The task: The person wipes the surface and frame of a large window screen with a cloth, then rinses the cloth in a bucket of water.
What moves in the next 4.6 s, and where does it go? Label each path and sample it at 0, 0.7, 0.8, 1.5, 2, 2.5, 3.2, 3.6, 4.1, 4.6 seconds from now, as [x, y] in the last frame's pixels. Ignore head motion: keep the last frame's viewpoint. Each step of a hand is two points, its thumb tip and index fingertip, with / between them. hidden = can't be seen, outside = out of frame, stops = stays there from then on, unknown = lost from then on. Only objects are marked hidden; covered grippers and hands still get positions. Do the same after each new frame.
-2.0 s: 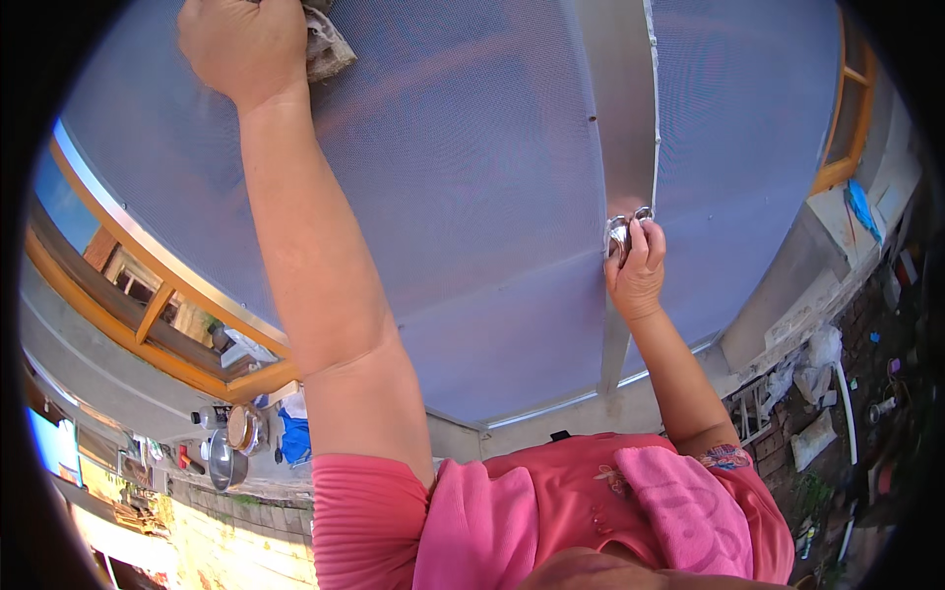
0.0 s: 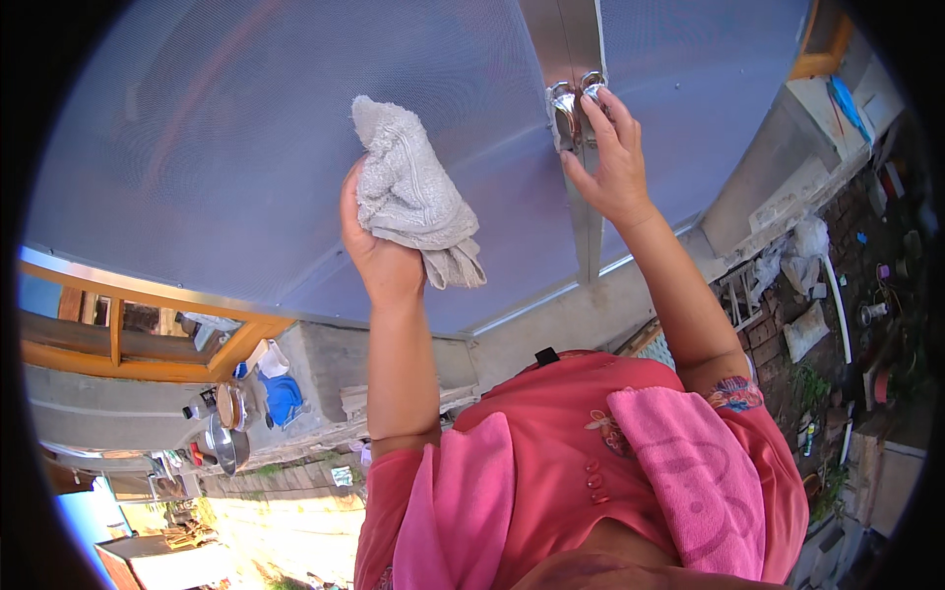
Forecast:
grey cleaning cloth: [412, 192] [465, 226] [464, 230] [312, 212] [405, 35] [240, 171] [190, 137] [253, 241] [258, 268] [349, 223]
left hand: [391, 183]/[368, 153] [419, 204]/[478, 179] [426, 204]/[474, 180] [290, 212]/[268, 188] [423, 52]/[415, 2] [255, 176]/[223, 170] [196, 145]/[171, 125] [263, 244]/[233, 237] [267, 273]/[235, 269] [364, 239]/[331, 215]
right hand: [573, 152]/[586, 98] [581, 159]/[587, 110] [579, 157]/[586, 110] [573, 139]/[580, 113] [572, 139]/[579, 114] [583, 136]/[588, 110] stops

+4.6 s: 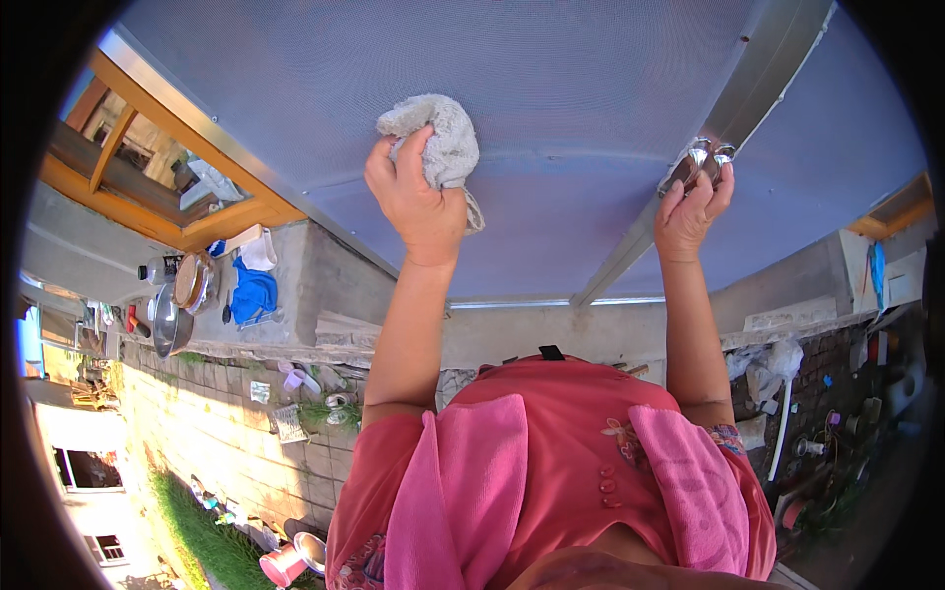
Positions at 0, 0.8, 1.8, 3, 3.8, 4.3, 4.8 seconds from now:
grey cleaning cloth: [439, 145] [285, 264] [478, 210] [546, 237] [434, 265] [392, 233] [382, 219]
left hand: [442, 169]/[429, 126] [262, 270]/[246, 250] [482, 219]/[476, 203] [528, 253]/[547, 230] [430, 261]/[411, 246] [395, 236]/[368, 224] [389, 223]/[350, 209]

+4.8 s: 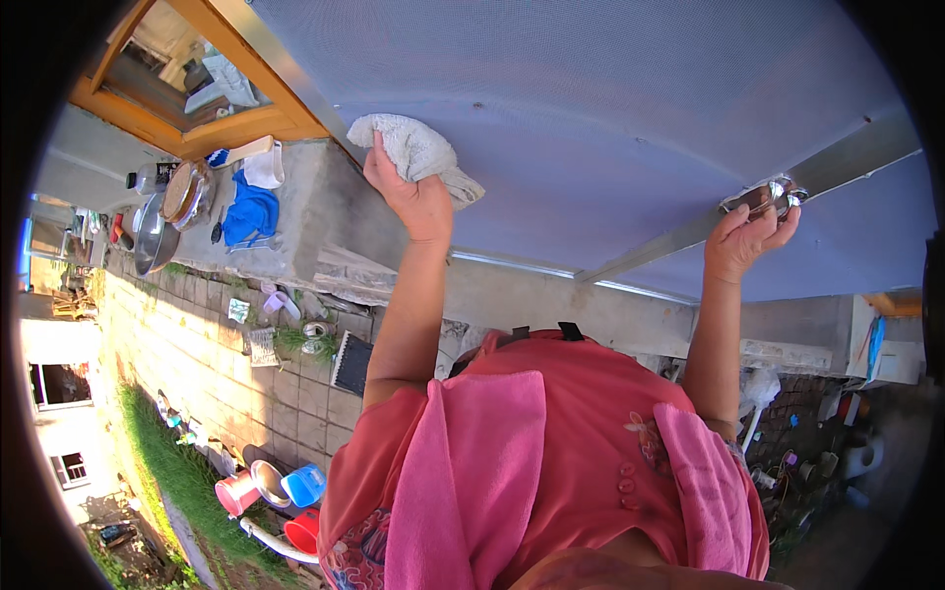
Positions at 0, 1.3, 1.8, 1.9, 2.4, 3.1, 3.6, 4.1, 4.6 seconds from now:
grey cleaning cloth: [415, 152] [575, 209] [625, 228] [626, 228] [641, 221] [442, 210] [563, 230] [511, 204] [543, 237]
left hand: [422, 158]/[381, 134] [571, 227]/[574, 192] [604, 246]/[635, 217] [605, 247]/[636, 217] [624, 236]/[655, 223] [451, 215]/[437, 197] [549, 220]/[543, 200] [503, 198]/[484, 178] [512, 211]/[554, 199]
right hand: [748, 203]/[770, 200] [732, 199]/[762, 193] [729, 200]/[758, 192] [728, 200]/[759, 192] [730, 202]/[761, 194] stops

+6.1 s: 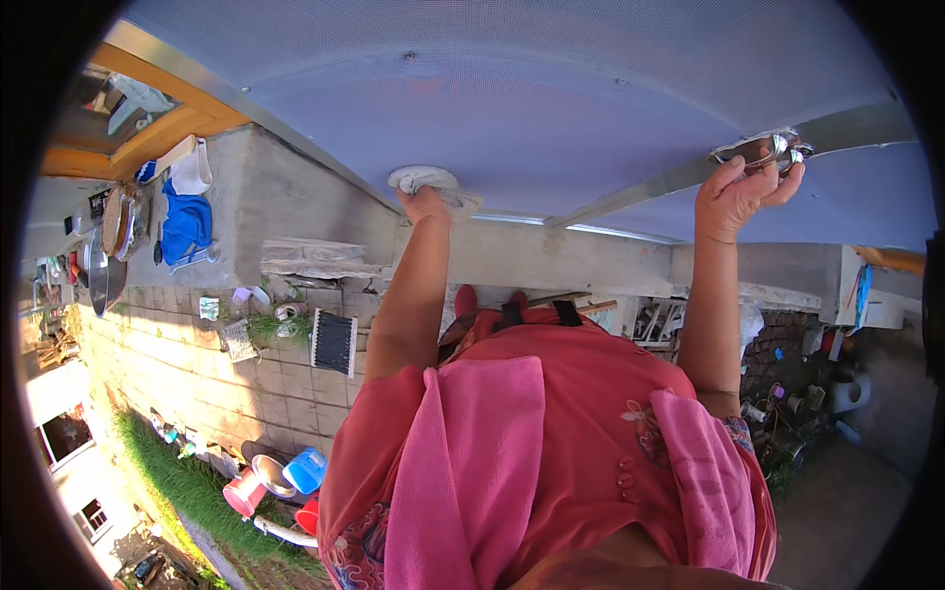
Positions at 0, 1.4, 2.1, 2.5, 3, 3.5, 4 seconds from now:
grey cleaning cloth: [431, 186] [570, 216] [567, 210] [468, 205] [542, 201] [418, 181] [563, 176]
left hand: [430, 180]/[410, 170] [546, 201]/[532, 194] [553, 198]/[555, 191] [452, 192]/[457, 186] [516, 179]/[528, 171] [395, 169]/[398, 155] [534, 161]/[539, 152]

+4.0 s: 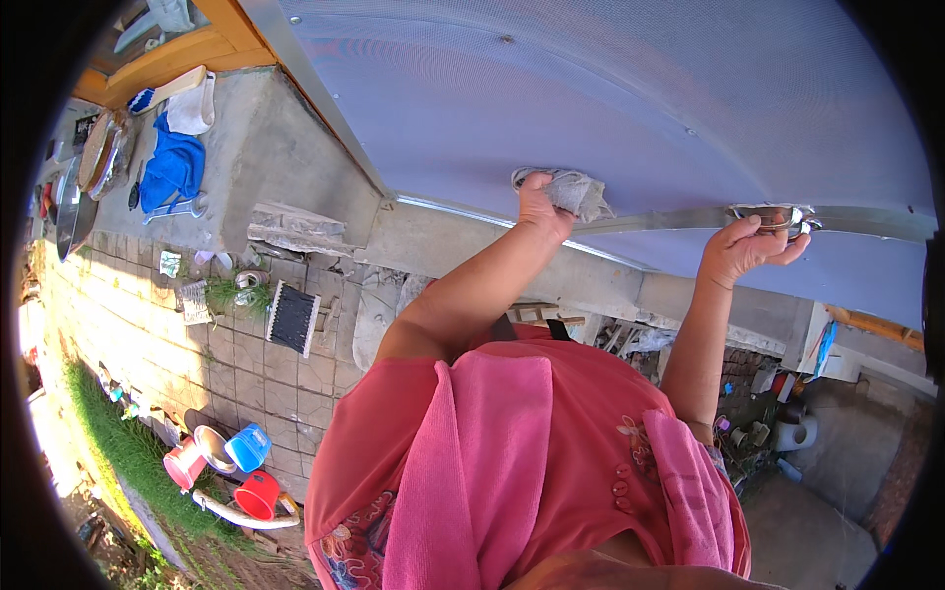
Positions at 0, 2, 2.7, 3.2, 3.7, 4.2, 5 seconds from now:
grey cleaning cloth: [569, 190] [596, 171] [641, 190] [572, 218] [562, 202] [519, 177] [408, 112]
left hand: [544, 170]/[549, 162] [571, 139]/[585, 134] [622, 163]/[636, 157] [564, 203]/[567, 198] [551, 181]/[560, 176] [496, 155]/[512, 146] [371, 86]/[377, 71]

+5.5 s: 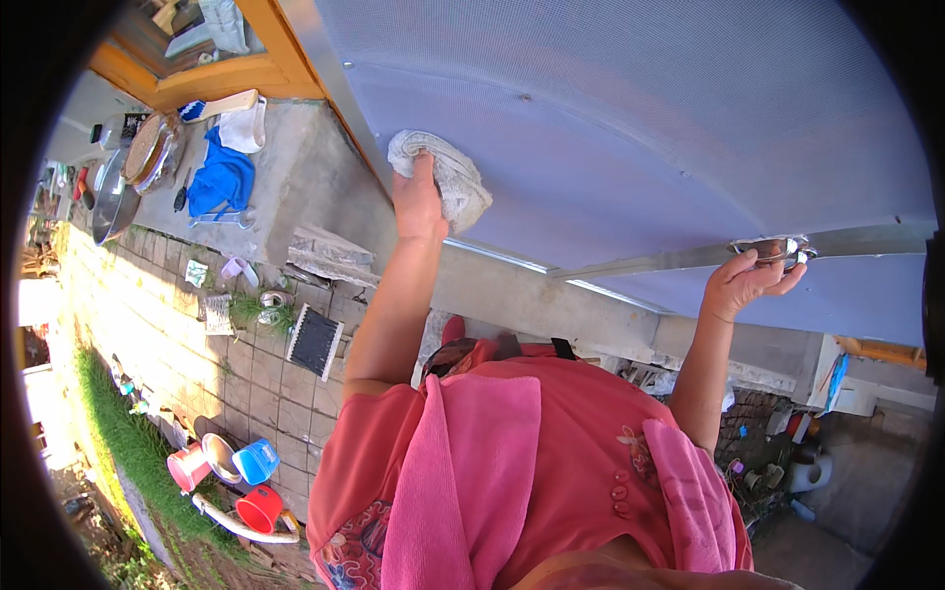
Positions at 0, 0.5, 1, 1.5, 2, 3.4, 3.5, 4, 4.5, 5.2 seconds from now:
grey cleaning cloth: [446, 177] [445, 181] [448, 145] [489, 204] [536, 191] [671, 308] [686, 315] [722, 323] [727, 298] [656, 281]
left hand: [425, 152]/[423, 142] [426, 155]/[424, 147] [436, 126]/[429, 110] [489, 187]/[482, 178] [537, 199]/[524, 179] [670, 302]/[684, 273] [690, 321]/[702, 288] [767, 279]/[788, 284] [769, 257]/[779, 258] [772, 251]/[782, 262]
right hand: [756, 248]/[775, 247] [755, 246]/[778, 246] [757, 246]/[779, 247] [756, 244]/[778, 244] [753, 247]/[778, 248] [661, 325]/[710, 284] [683, 321]/[711, 288] [736, 332]/[737, 315] [736, 301]/[751, 303] [667, 277]/[680, 277]

